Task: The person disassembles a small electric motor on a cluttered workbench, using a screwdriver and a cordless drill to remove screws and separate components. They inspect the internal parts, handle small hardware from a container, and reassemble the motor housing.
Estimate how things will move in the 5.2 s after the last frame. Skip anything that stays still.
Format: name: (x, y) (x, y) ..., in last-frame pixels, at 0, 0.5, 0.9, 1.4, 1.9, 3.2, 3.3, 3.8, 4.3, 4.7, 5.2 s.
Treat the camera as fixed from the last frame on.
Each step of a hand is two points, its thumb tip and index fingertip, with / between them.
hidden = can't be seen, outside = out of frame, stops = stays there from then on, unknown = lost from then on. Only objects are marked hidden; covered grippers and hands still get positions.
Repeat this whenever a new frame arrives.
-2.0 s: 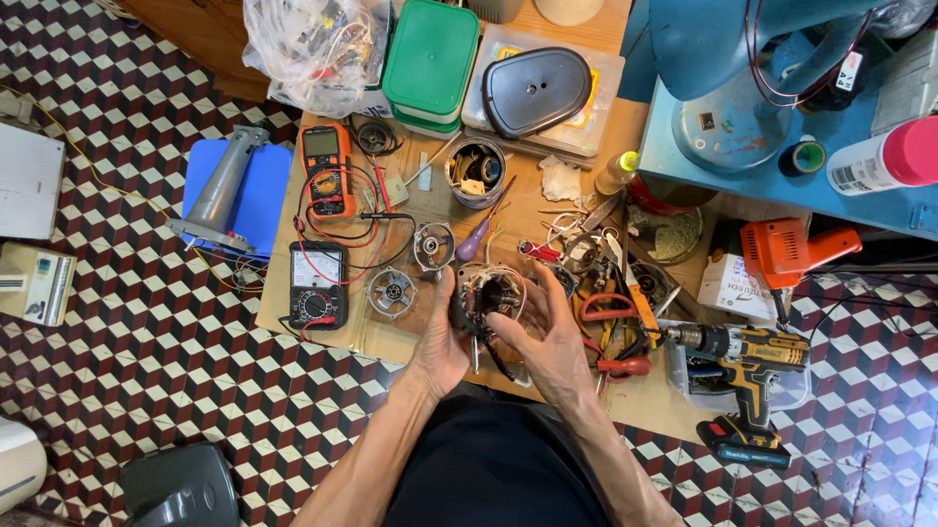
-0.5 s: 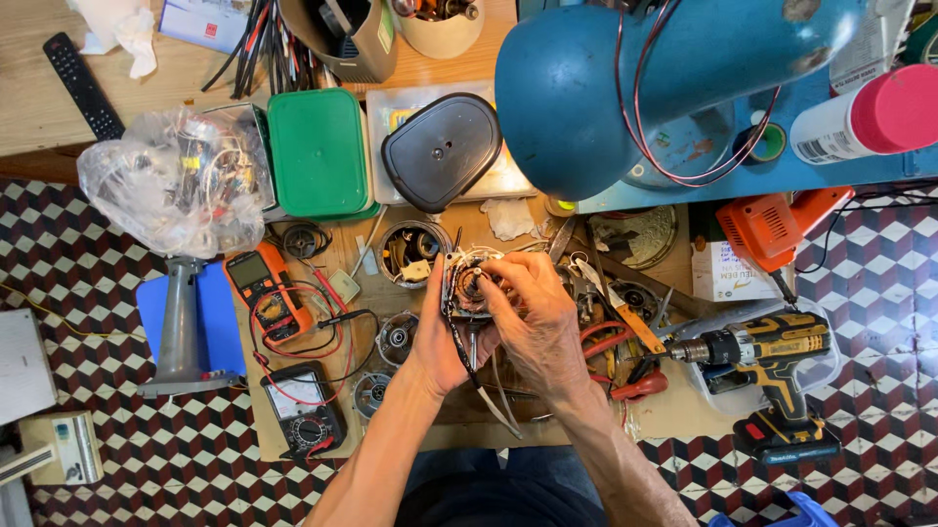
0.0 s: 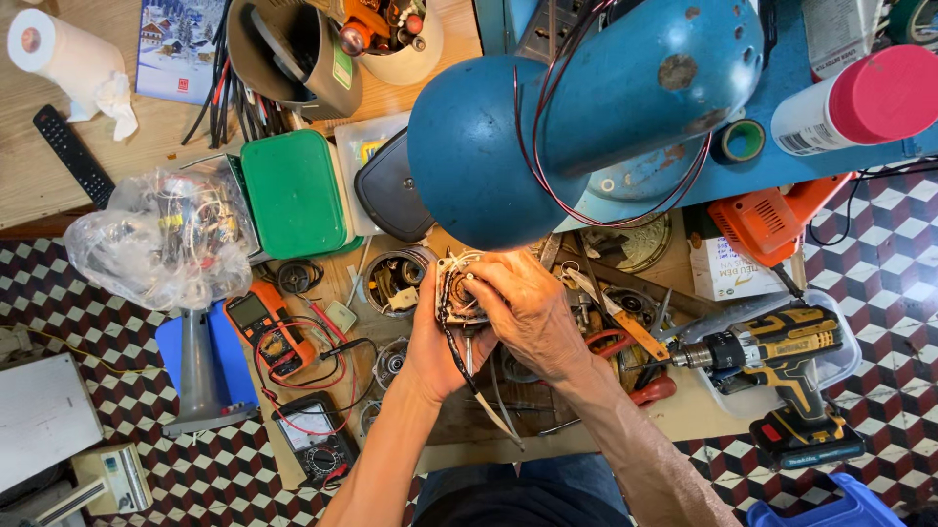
copper-wound motor stator with wires: (463, 290) (468, 290) (466, 292) (462, 289) (463, 287) (468, 289) (467, 289) (447, 342) (419, 472) (473, 425) (500, 410)
motor rotor with steel shaft: (467, 340) (473, 336) (472, 335) (467, 327) (467, 327) (466, 334) (465, 334) (445, 348) (404, 511) (442, 425) (471, 405)
ribbed metal motor end cap: (517, 365) (517, 365) (517, 365) (517, 365) (517, 365) (517, 365) (517, 365) (517, 365) (526, 383) (481, 330) (457, 356)
left hand: (428, 265)/(481, 271) (438, 262)/(485, 272) (437, 264)/(484, 274) (433, 262)/(481, 269) (433, 263)/(482, 268) (446, 258)/(492, 266) (444, 258)/(491, 267) (396, 311)/(456, 315) (372, 459)/(423, 446) (458, 416)/(476, 407) (496, 395)/(483, 377)
right hand: (474, 289)/(472, 271) (477, 280)/(474, 265) (475, 274)/(472, 259) (473, 275)/(474, 256) (474, 275)/(475, 261) (485, 275)/(485, 259) (484, 277)/(485, 259) (525, 324)/(524, 295) (555, 370)/(554, 347) (526, 307)/(521, 296) (506, 445)/(487, 379)

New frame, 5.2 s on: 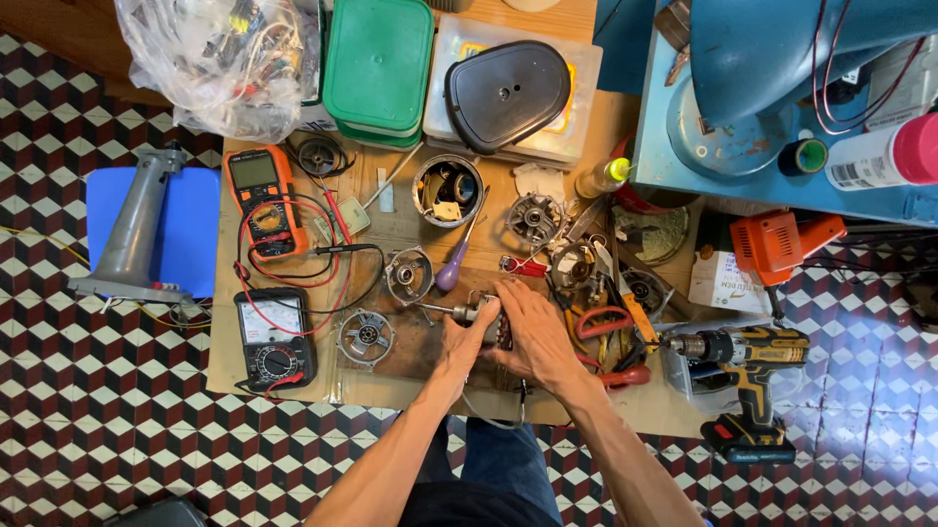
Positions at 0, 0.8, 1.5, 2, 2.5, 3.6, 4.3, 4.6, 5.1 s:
copper-wound motor stator with wires: (495, 322) (522, 312) (538, 322) (523, 314) (539, 289) stops
motor rotor with steel shaft: (465, 315) (487, 294) (474, 276) (470, 274) (492, 268) (480, 286) stops
white plastic jar with red label: (865, 161) (865, 161) (865, 161) (865, 161) (865, 161) (844, 219) (529, 392) (491, 355) (508, 346)
pink round jar lid: (920, 148) (920, 148) (920, 148) (920, 148) (920, 148) (930, 221) (560, 410) (605, 365) (577, 346)
left hand: (495, 307)/(470, 301) (512, 302)/(489, 293) (474, 270)/(472, 268) (440, 256)/(476, 269) (489, 260)/(491, 257) (493, 295)/(449, 268) (522, 425)/(539, 378) (501, 402)/(504, 330) (527, 388)/(523, 308)
right hand: (493, 355)/(500, 284) (514, 340)/(533, 282) (524, 344)/(554, 294) (514, 339)/(542, 284) (642, 314)/(706, 280) (891, 226)/outside (567, 449)/(539, 403) (581, 386)/(622, 341) (595, 346)/(613, 325)

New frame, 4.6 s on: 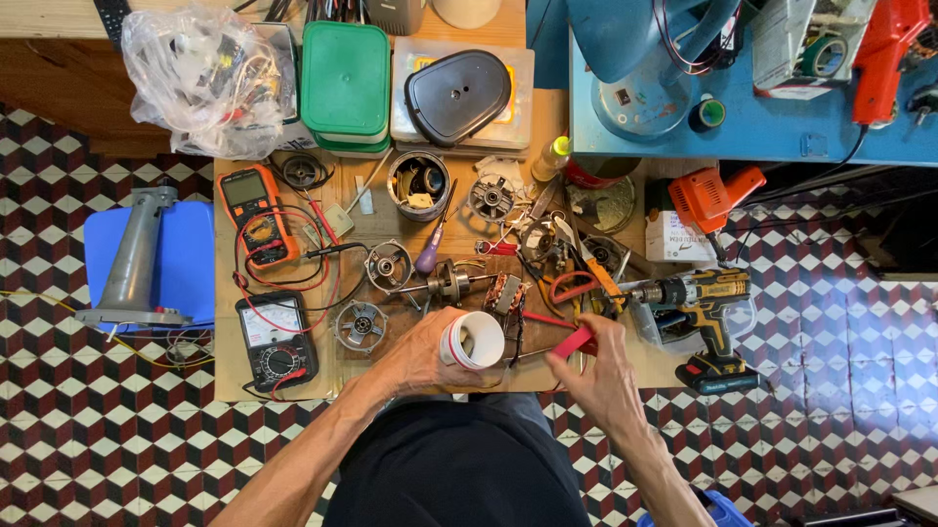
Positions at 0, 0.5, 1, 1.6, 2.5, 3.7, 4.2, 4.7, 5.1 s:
white plastic jar with red label: (469, 343) (480, 324) (565, 322) (566, 305) (554, 296) (759, 149) (762, 138) stops
pink round jar lid: (573, 343) (540, 333) stops
handful of small metal bushings and washers: hidden (480, 319) (498, 300) (519, 279) (513, 250) (529, 234) (537, 213) stops
left hand: (483, 383)/(478, 318) (504, 360)/(490, 288) (515, 297)/(531, 273) (497, 227)/(541, 232) (501, 215)/(541, 209) (526, 192)/(560, 184) (516, 179)/(549, 163) (511, 182)/(546, 164) (509, 182)/(547, 166)
right hand: (554, 363)/(585, 317) (561, 324)/(575, 307) (608, 298)/(585, 288) (565, 318)/(590, 288) (531, 323)/(568, 269) (730, 148)/(787, 149) (586, 227)/(586, 218) (556, 217)/(557, 212) (562, 198)/(557, 187)

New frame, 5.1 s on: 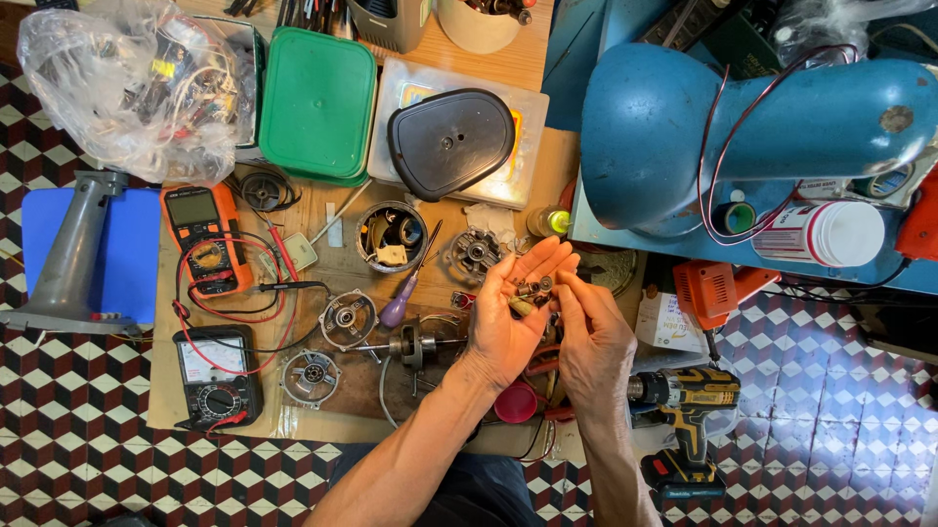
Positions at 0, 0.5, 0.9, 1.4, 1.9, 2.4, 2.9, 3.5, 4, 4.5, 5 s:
handful of small metal bushings and washers: (531, 296) (521, 295) (522, 296) (525, 298) (518, 299) (517, 301) (520, 306) (526, 309) (522, 309) (523, 308) (565, 311)
small dark washer: hidden hidden hidden (549, 300) (542, 301) hidden hidden hidden hidden (557, 311) (732, 331)
left hand: (506, 255)/(555, 241) (499, 254)/(545, 239) (498, 258)/(542, 241) (499, 259)/(541, 242) (493, 259)/(536, 244) (492, 262)/(534, 247) (494, 267)/(538, 253) (503, 272)/(546, 256) (503, 272)/(547, 259) (501, 271)/(542, 255) (554, 272)/(595, 271)
right hand: (565, 292)/(562, 273) (540, 306)/(546, 290) (546, 304)/(549, 296) (560, 299)/(554, 291) (550, 308)/(546, 293) (549, 310)/(542, 304) (545, 319)/(540, 304) (557, 314)/(556, 296) (534, 329)/(541, 317) (561, 323)/(562, 302) (732, 364)/(733, 342)

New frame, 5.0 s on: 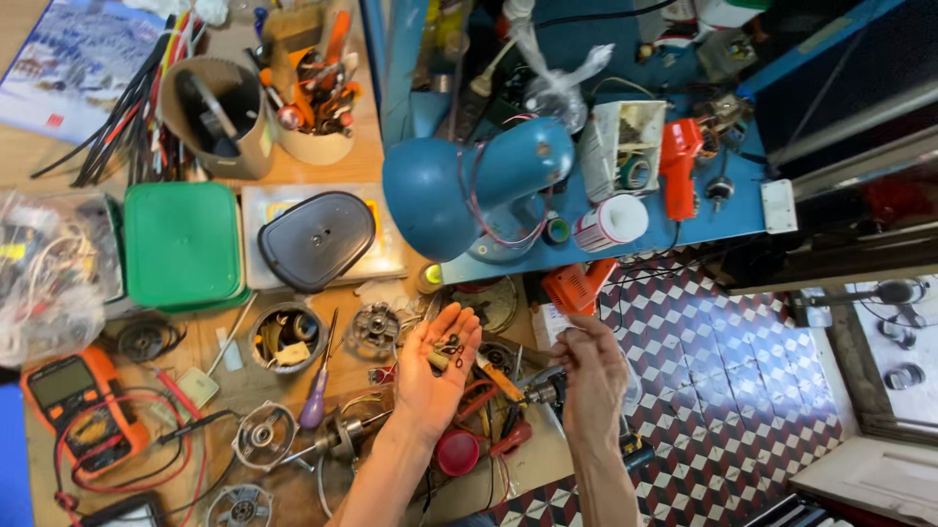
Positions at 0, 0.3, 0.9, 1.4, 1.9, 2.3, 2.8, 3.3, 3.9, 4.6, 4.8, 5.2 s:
motor rotor with steel shaft: (343, 432) (343, 432) (343, 432) (343, 432) (343, 432) (343, 432) (343, 432) (343, 432) (333, 464) (348, 486) (378, 481) (403, 491)
handful of small metal bushings and washers: (446, 353) (571, 262) (668, 176) (665, 208) (665, 208) hidden hidden hidden hidden hidden hidden hidden
small dark washer: (565, 315) (642, 291) (644, 293) (637, 308) (559, 368) (487, 425) (381, 508) (318, 514) (296, 484) (278, 499) (279, 500) (297, 490)
left hand: (422, 324)/(454, 311) (549, 231)/(590, 224) (650, 124)/(691, 154) (645, 130)/(681, 159) (658, 140)/(665, 147) (669, 246)/(660, 221) outside/(369, 520) (301, 525)/(314, 511) (283, 491)/(290, 490) (270, 506)/(277, 506) (273, 506)/(280, 506) (293, 495)/(296, 498)
right hand: (575, 339)/(570, 323) (657, 301)/(649, 293) (656, 297)/(644, 291) (651, 316)/(639, 310) (633, 326)/(620, 321) (608, 350)/(601, 340) (399, 500)/(390, 496) (350, 504)/(350, 489) (333, 490)/(320, 459) (320, 526)/(329, 492) outside/(358, 491) outside/(390, 486)

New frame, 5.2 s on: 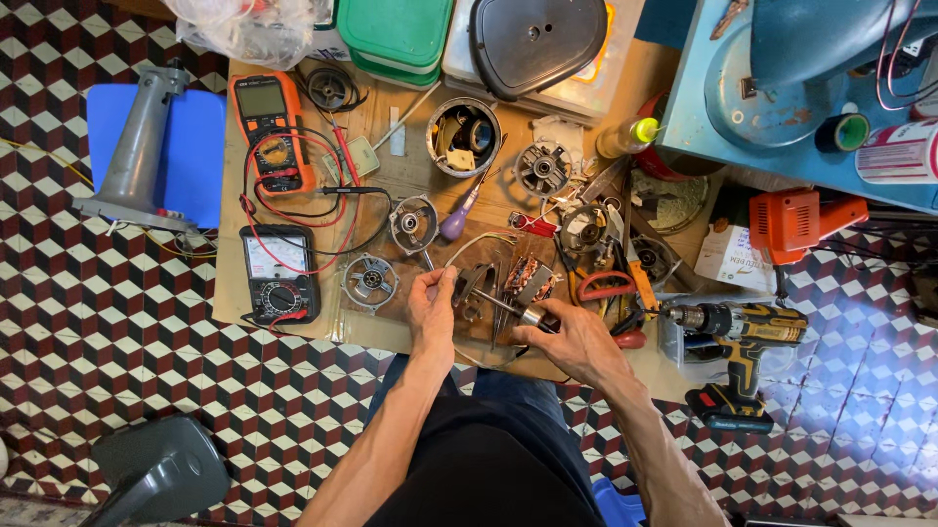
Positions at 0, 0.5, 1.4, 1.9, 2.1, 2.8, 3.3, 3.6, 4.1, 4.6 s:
motor rotor with steel shaft: (536, 316) (569, 313) (573, 286) (579, 288) (576, 285) (576, 291) (605, 318) (596, 324) (582, 311) (575, 300)
small dark washer: (453, 269) (490, 272) (591, 277) (588, 278) (582, 275) (560, 263) (513, 225) (524, 220) (535, 223) (528, 223)
left hand: (451, 271)/(448, 276) (440, 264)/(432, 269) (582, 281)/(589, 260) (578, 281)/(581, 271) (572, 275)/(575, 266) (547, 262)/(554, 262) (504, 232)/(510, 228) (516, 224)/(519, 224) stops
right hand: (517, 334)/(539, 306) (570, 333)/(566, 308) (597, 306)/(602, 275) (597, 310)/(599, 270) (595, 308)/(607, 265) (595, 311)/(598, 283) (617, 333)/(631, 299) (611, 332)/(618, 313) (591, 318)/(596, 309) (580, 308)/(596, 298)

